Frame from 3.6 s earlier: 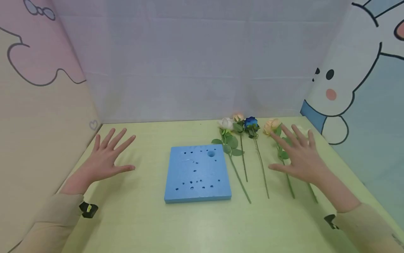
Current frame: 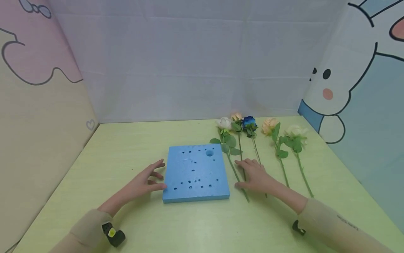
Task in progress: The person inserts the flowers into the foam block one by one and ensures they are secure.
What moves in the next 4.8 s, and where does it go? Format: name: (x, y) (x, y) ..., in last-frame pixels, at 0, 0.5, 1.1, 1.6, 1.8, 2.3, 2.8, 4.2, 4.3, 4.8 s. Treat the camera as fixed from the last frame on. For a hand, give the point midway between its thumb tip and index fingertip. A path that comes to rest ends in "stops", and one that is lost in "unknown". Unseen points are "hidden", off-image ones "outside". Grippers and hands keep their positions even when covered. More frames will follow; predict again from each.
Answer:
pale pink rose with leafy stem: (227, 145) (227, 145) (225, 145) (225, 145) (225, 145) (225, 138) (225, 118) (207, 99) (204, 98) (202, 99)
right hand: (234, 173) (234, 174) (236, 172) (234, 172) (234, 172) (234, 169) (229, 156) (197, 143) (195, 143) (193, 144)

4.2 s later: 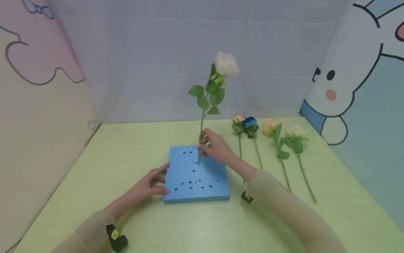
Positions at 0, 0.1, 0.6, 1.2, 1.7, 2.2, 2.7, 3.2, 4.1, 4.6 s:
pale pink rose with leafy stem: (208, 100) (205, 99) (202, 99) (201, 100) (197, 103) (193, 105) stops
right hand: (198, 144) (196, 144) (193, 145) (193, 148) (192, 151) stops

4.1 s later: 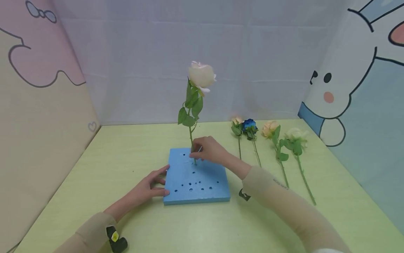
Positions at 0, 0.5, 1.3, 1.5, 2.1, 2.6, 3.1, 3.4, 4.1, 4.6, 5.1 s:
pale pink rose with leafy stem: (191, 110) (191, 109) (181, 113) (180, 114) (188, 113) (192, 111) (183, 114) (180, 114) stops
right hand: (190, 156) (192, 155) (191, 155) (191, 155) (192, 155) (193, 156) (191, 156) (191, 156) (190, 154) (201, 149) (223, 148)

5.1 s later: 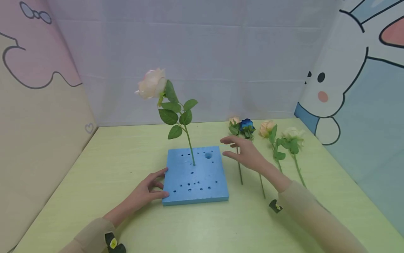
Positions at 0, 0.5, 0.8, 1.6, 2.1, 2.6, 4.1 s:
cream-green rose with leafy stem: (295, 155) (295, 155) (295, 155) (295, 155) (295, 155) (295, 155) (291, 145)
right hand: (221, 148) (247, 147) (267, 143) (294, 152) (297, 160) (298, 168) (294, 159)

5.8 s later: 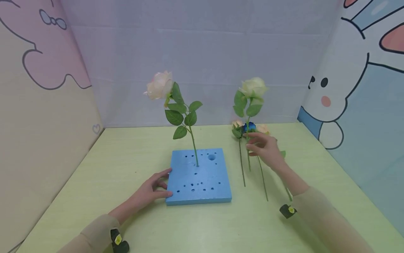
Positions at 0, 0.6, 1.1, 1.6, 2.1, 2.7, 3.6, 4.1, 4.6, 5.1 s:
cream-green rose with leafy stem: (249, 117) (235, 114) (227, 116) (226, 119) (224, 122) (222, 123) stops
right hand: (245, 141) (228, 138) (219, 139) (218, 140) (216, 142) (215, 145) (215, 148) stops

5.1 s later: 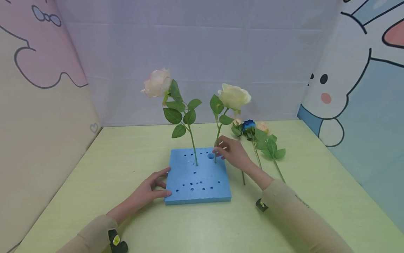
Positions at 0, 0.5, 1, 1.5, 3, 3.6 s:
right hand: (214, 149) (214, 149) (214, 150) (213, 151) (236, 149) (238, 154)

